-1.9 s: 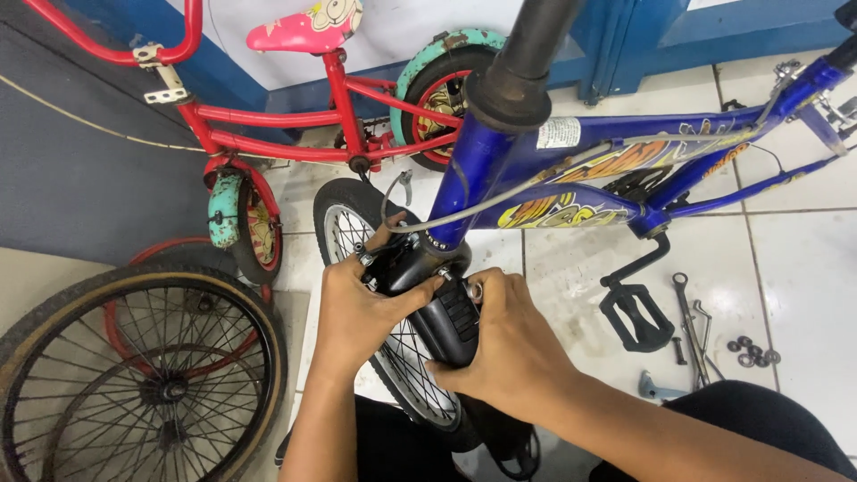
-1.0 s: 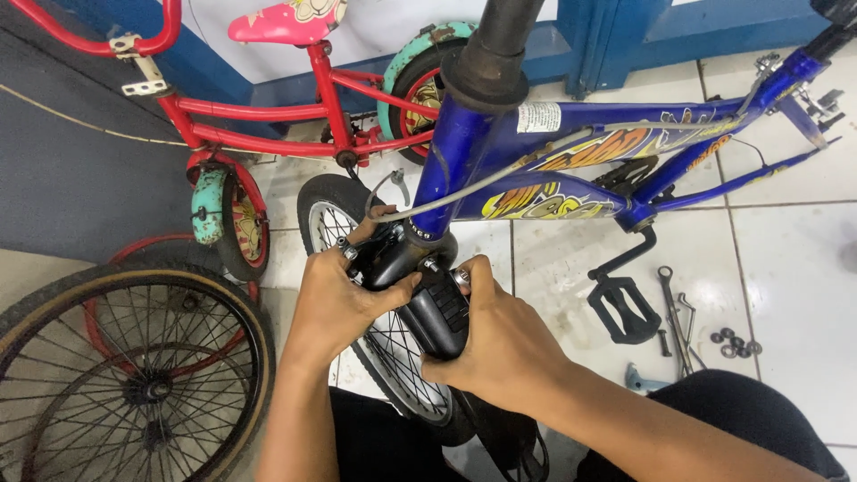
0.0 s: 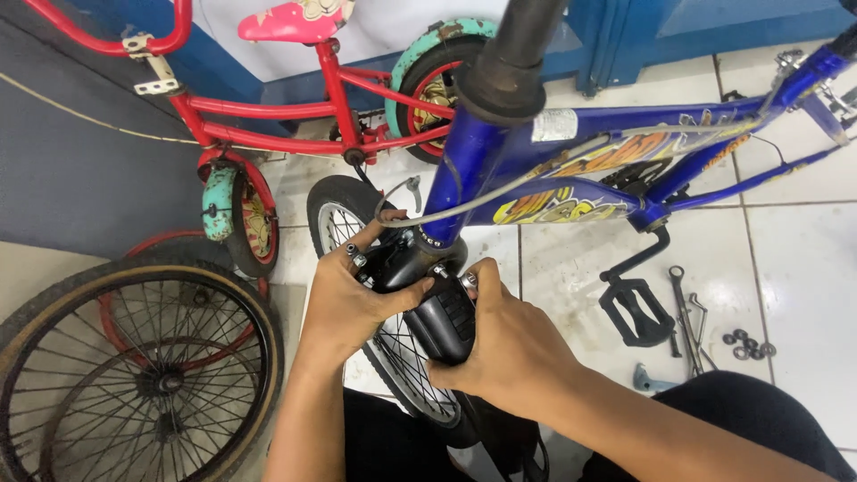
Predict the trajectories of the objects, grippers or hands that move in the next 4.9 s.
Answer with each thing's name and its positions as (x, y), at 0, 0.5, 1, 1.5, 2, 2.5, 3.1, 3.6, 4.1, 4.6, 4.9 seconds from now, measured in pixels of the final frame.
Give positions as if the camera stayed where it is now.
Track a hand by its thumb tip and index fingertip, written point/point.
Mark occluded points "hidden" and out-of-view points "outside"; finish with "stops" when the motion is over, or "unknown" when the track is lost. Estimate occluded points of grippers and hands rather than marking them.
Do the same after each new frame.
small silver ring wrench: (470, 283) (473, 282) (481, 282) (476, 286) (470, 272) (457, 265) (469, 266) (481, 283) (488, 271) stops
black plastic bicycle fender: (463, 356) (466, 354) (472, 363) stops
right hand: (427, 371)/(470, 294) (426, 371)/(469, 290) (412, 367)/(477, 303) (479, 304)/(464, 275) (483, 276)/(477, 267) (462, 255)/(481, 256) (474, 271)/(477, 262) (439, 356)/(463, 266) (431, 344)/(460, 275) stops

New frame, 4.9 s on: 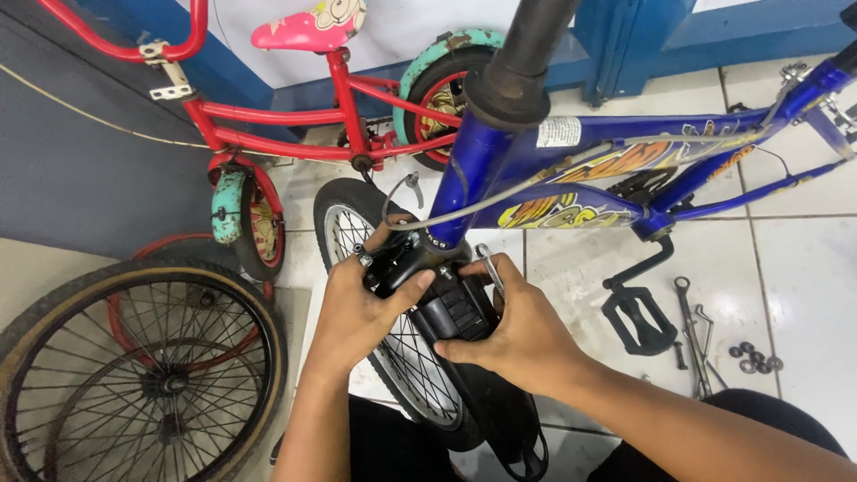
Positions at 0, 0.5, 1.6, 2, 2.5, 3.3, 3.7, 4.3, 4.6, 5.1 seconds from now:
left hand: (429, 274)/(415, 228) (439, 281)/(414, 224) (433, 281)/(410, 225) (426, 288)/(405, 219) (428, 289)/(400, 221) (401, 253)/(368, 242) (435, 268)/(416, 229) (433, 281)/(420, 243) (431, 275)/(423, 242) (424, 280)/(423, 245)

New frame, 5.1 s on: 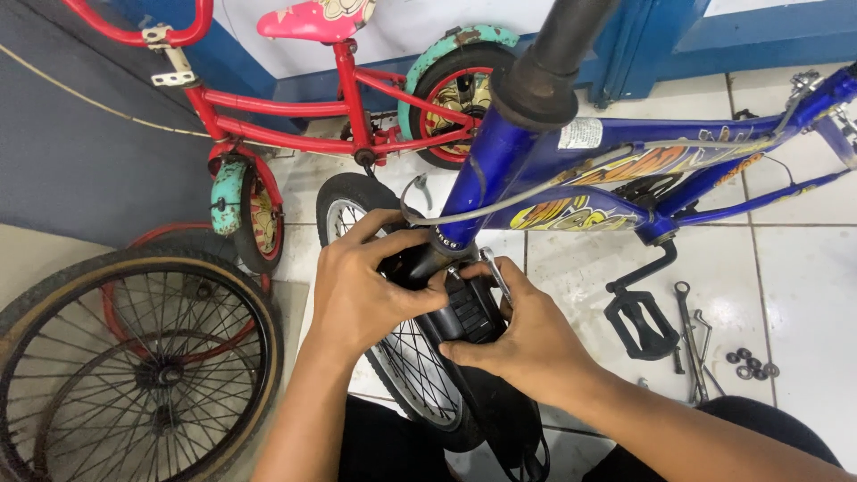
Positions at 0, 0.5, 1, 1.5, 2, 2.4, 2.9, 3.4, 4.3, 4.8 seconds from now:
small silver ring wrench: (498, 276) (494, 281) (484, 288) (484, 273) (467, 270) (470, 270) (465, 269) (469, 270) (469, 271) (461, 270)
right hand: (444, 350)/(466, 285) (439, 347)/(484, 263) (505, 290)/(493, 281) (495, 282)/(483, 256) (500, 256)/(487, 260) (483, 271)/(476, 266) (504, 262)/(483, 257) (484, 270)/(477, 266) (483, 271)/(477, 267) (496, 257)/(480, 255)

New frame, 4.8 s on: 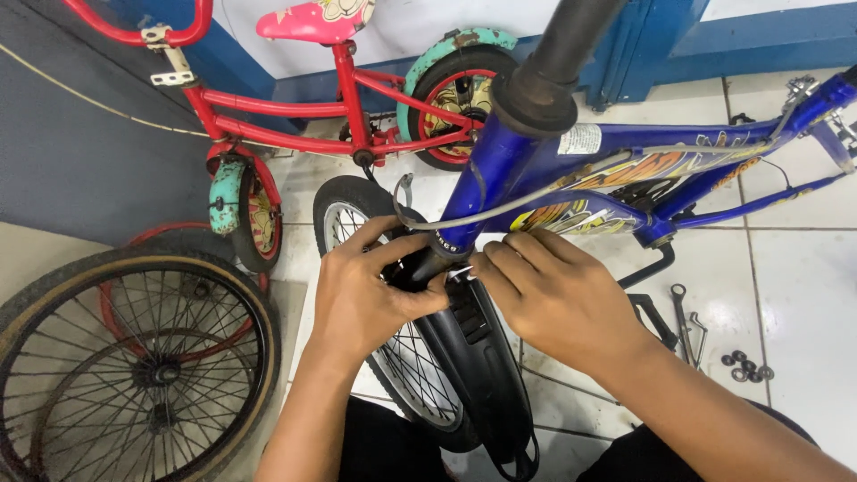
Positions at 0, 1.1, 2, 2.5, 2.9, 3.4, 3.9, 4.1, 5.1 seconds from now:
small silver ring wrench: (462, 272) (462, 271) (464, 271) (489, 283) (476, 313) (477, 323) (473, 321) (469, 321) (477, 320)
right hand: (497, 260)/(481, 257) (497, 259)/(483, 258) (509, 261)/(483, 257) (502, 291)/(511, 293) (433, 355)/(483, 271) (434, 362)/(467, 280) (440, 358)/(466, 276) (436, 365)/(466, 286) (438, 358)/(471, 289)

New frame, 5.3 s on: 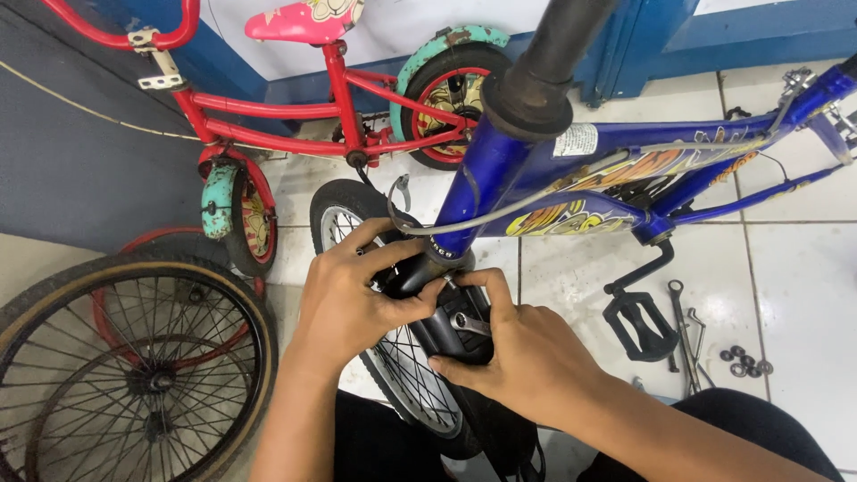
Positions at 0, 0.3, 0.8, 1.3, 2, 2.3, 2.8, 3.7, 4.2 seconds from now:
small silver ring wrench: (473, 324) (474, 325) (475, 325) (475, 323) (473, 321) (473, 320) (473, 325) (493, 297) (476, 316)
left hand: (440, 284)/(425, 247) (440, 284)/(425, 248) (442, 283)/(422, 250) (452, 283)/(432, 226) (438, 284)/(427, 231) (438, 284)/(430, 230) (431, 283)/(427, 219) (428, 283)/(426, 221) (437, 285)/(429, 226)
right hand: (433, 366)/(466, 294) (435, 366)/(464, 296) (432, 367)/(462, 296) (432, 364)/(463, 295) (431, 365)/(465, 295) (434, 365)/(466, 294) (432, 373)/(467, 290) (444, 371)/(475, 276) (431, 384)/(464, 290)

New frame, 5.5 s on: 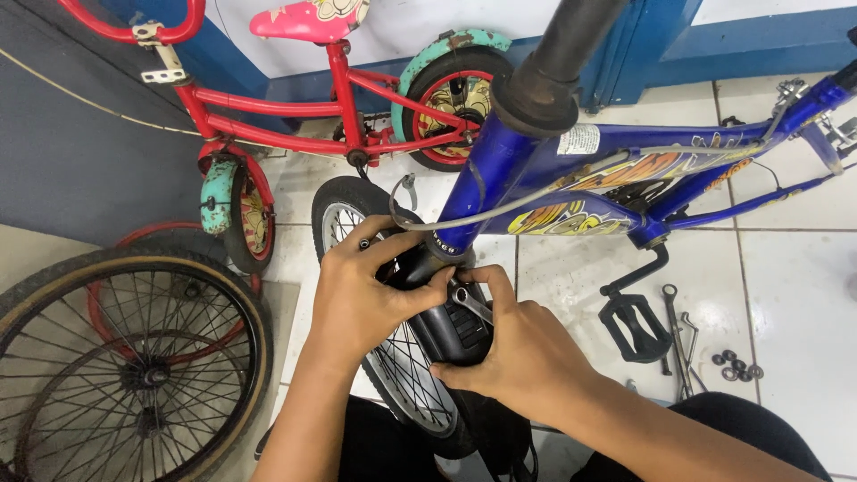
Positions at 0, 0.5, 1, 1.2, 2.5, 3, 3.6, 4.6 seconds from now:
small silver ring wrench: (477, 307) (481, 301) (481, 300) (480, 303) (475, 310) (476, 314) (502, 283) (477, 274)
left hand: (446, 273)/(429, 237) (429, 290)/(425, 241) (437, 287)/(424, 243) (438, 287)/(425, 244) (446, 280)/(429, 246) stops
right hand: (432, 372)/(468, 289) (434, 372)/(466, 287) (435, 371)/(468, 290) (435, 373)/(468, 290) (429, 375)/(465, 293) (434, 378)/(467, 292) (503, 304)/(504, 282) (481, 277)/(492, 275)

